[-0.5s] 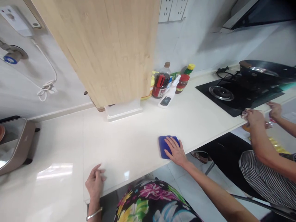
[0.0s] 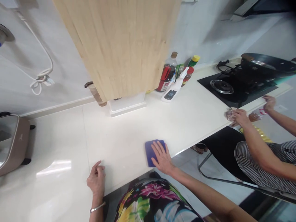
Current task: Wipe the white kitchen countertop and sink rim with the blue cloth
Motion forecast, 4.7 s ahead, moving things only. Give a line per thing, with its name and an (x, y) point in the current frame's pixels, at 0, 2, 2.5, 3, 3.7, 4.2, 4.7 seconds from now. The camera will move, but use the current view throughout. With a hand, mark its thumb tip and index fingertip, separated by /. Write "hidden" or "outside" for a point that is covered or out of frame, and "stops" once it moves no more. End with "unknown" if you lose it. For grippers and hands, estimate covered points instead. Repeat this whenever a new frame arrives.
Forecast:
blue cloth: (155, 153) (160, 122) (129, 120) (116, 142) (157, 146) (147, 123) (115, 135)
right hand: (153, 158)/(152, 145) (156, 123)/(161, 117) (123, 121)/(127, 114) (113, 147)/(111, 136) (155, 150)/(153, 140) (143, 125)/(146, 118) (110, 140)/(111, 129)

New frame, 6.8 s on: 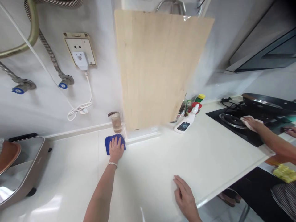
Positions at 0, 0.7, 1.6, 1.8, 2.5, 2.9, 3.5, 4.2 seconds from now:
blue cloth: (115, 144) (116, 184) (108, 147) (107, 142) (87, 143) (64, 153) (52, 190) outside
left hand: (122, 144)/(120, 138) (123, 187)/(123, 175) (116, 147)/(114, 140) (114, 141)/(112, 134) (94, 142)/(92, 136) (73, 149)/(69, 144) (65, 180)/(57, 174) outside

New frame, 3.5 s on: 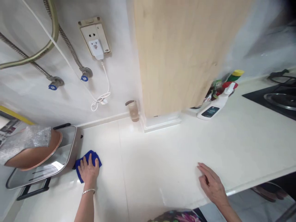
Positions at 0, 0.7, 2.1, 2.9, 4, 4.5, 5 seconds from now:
blue cloth: (88, 166) (120, 210) (129, 132) (107, 137) (148, 172) (147, 193) (106, 189)
left hand: (96, 159)/(89, 155) (127, 208)/(125, 193) (136, 131)/(134, 125) (114, 135)/(111, 130) (156, 176)/(155, 162) (155, 202)/(157, 186) (115, 186)/(111, 174)

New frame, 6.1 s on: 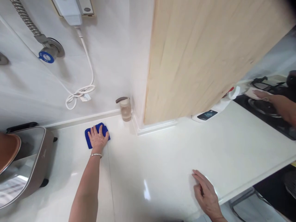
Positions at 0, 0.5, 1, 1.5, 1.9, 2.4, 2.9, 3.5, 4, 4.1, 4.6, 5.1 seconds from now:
blue cloth: (97, 136) (119, 134) (133, 153) (164, 184) (179, 175) (182, 147) (171, 136) (151, 151) (162, 191) (164, 193) (188, 194) (190, 194)
left hand: (107, 132)/(101, 126) (128, 134)/(124, 125) (142, 155)/(139, 143) (176, 194)/(176, 175) (192, 190)/(193, 171) (193, 155)/(191, 142) (182, 140)/(177, 130) (160, 151)/(155, 140) (169, 196)/(173, 181) (172, 200)/(177, 184) (198, 218)/(205, 202) (169, 192)/(171, 179)
right hand: (198, 186)/(193, 175) (197, 185)/(193, 174) (198, 184)/(194, 174) (200, 184)/(195, 174) (209, 187)/(207, 175) (208, 186)/(210, 175) (206, 185)/(207, 175) (206, 185)/(207, 175) (207, 186)/(206, 176) (208, 186)/(205, 176) (210, 186)/(203, 175) (202, 192)/(201, 179)

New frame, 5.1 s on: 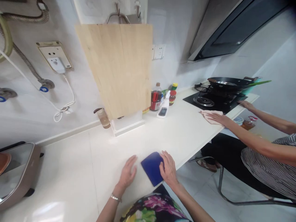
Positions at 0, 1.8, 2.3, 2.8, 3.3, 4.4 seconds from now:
blue cloth: (154, 168) (153, 122) (151, 120) (166, 133) (183, 148) (137, 178)
right hand: (161, 164)/(158, 154) (147, 121)/(147, 117) (145, 119)/(146, 115) (162, 133)/(161, 127) (179, 146)/(179, 140) (134, 187)/(128, 174)

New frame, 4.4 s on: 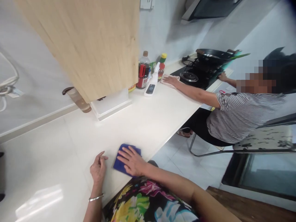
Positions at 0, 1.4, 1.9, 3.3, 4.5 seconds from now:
blue cloth: (127, 160) (93, 197) (81, 167) (134, 119) (100, 155)
left hand: (101, 157)/(103, 153) outside/(48, 216) (61, 207)/(65, 200) (69, 199)/(71, 194) (105, 153)/(100, 145)
right hand: (124, 169)/(117, 158) (93, 212)/(78, 207) (78, 176)/(69, 169) (129, 119)/(130, 113) (142, 150)/(136, 144)

